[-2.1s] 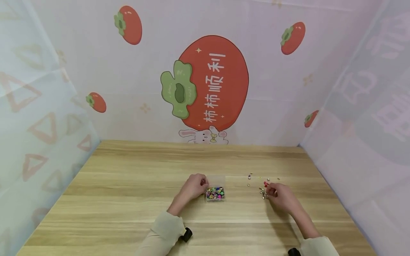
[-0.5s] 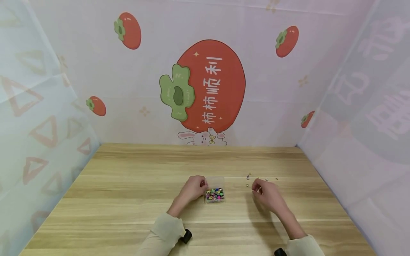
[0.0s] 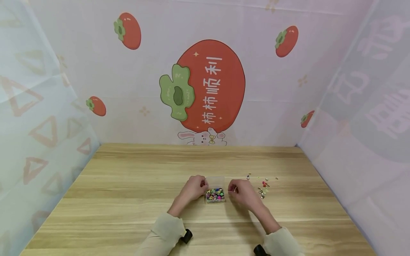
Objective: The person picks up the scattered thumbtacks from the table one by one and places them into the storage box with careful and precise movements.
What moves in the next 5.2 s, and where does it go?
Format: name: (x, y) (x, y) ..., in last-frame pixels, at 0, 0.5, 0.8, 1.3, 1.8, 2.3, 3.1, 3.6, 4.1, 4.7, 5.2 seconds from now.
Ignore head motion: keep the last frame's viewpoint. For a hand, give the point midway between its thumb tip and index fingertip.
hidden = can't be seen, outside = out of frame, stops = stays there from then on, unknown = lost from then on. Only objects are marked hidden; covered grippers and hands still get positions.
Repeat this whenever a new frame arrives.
metallic thumbtack: (229, 192) (216, 192) (212, 194) hidden hidden hidden hidden hidden hidden hidden hidden
metallic thumbtack: (262, 197) (262, 197) (262, 197) (262, 197) (262, 197) (262, 196) (261, 194) (252, 191) (235, 190) (216, 191) hidden
right hand: (227, 194) (214, 194) (209, 195) (228, 194) (253, 196) (260, 198) (261, 195) (250, 193) (233, 192) (213, 192) (233, 192)

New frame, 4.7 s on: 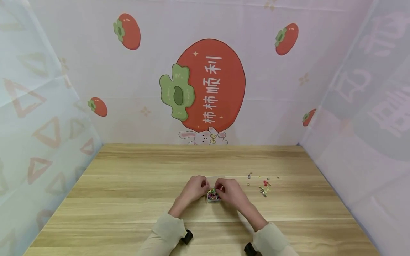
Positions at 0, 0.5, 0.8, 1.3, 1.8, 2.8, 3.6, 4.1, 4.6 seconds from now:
metallic thumbtack: (265, 195) (265, 195) (264, 194) (264, 194) (265, 193) (229, 187) (224, 187) hidden hidden
right hand: (214, 191) (234, 191) (249, 192) (263, 197) (263, 194) (228, 189) (223, 189) unknown

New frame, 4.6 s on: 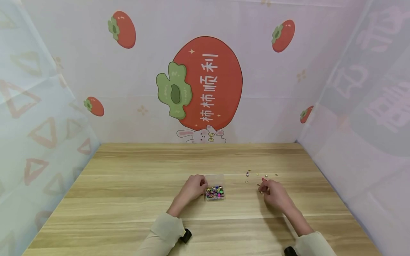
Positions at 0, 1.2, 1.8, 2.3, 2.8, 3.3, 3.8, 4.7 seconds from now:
metallic thumbtack: (261, 192) (244, 187) (221, 187) (215, 189) hidden hidden hidden hidden
right hand: (262, 194) (242, 189) (219, 189) (213, 191) (234, 188) (255, 189) (260, 191) (253, 190)

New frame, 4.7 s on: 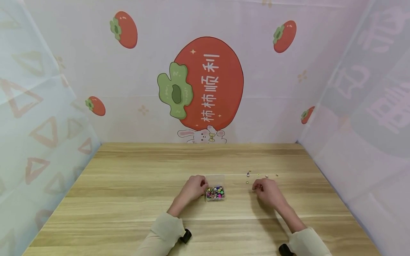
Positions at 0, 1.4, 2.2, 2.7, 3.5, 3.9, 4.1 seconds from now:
metallic thumbtack: (253, 189) (217, 187) hidden hidden hidden hidden hidden
gold thumbtack: (264, 190) (264, 190) (261, 189) (260, 189) (258, 189) (247, 185) (244, 186)
right hand: (253, 191) (216, 188) (248, 188) (259, 190) (257, 191) (246, 188) (242, 187)

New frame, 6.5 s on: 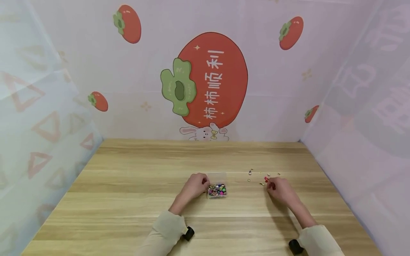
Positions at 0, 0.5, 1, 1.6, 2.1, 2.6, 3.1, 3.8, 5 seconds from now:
silver thumbtack: (268, 186) (268, 187) (250, 184) (219, 186) (220, 186) hidden hidden hidden hidden
dark metallic thumbtack: (261, 184) (261, 184) (261, 184) (261, 184) (261, 184) (260, 183) (260, 182) (249, 182) hidden
right hand: (267, 191) (267, 191) (249, 187) (217, 187) (218, 185) (248, 183) (257, 184) (247, 183) (235, 183)

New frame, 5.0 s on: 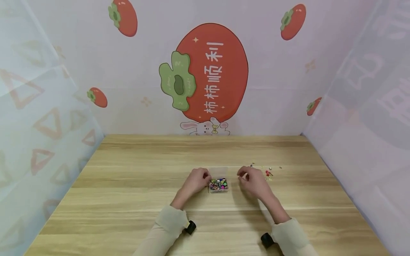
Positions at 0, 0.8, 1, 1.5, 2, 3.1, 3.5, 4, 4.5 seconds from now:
yellow thumbtack: (270, 179) (270, 179) (269, 178) (267, 177) (247, 174) (220, 180) hidden hidden hidden
right hand: (236, 178) (269, 180) (269, 181) (266, 180) (246, 177) (219, 181) (239, 178) (262, 178) (264, 182)

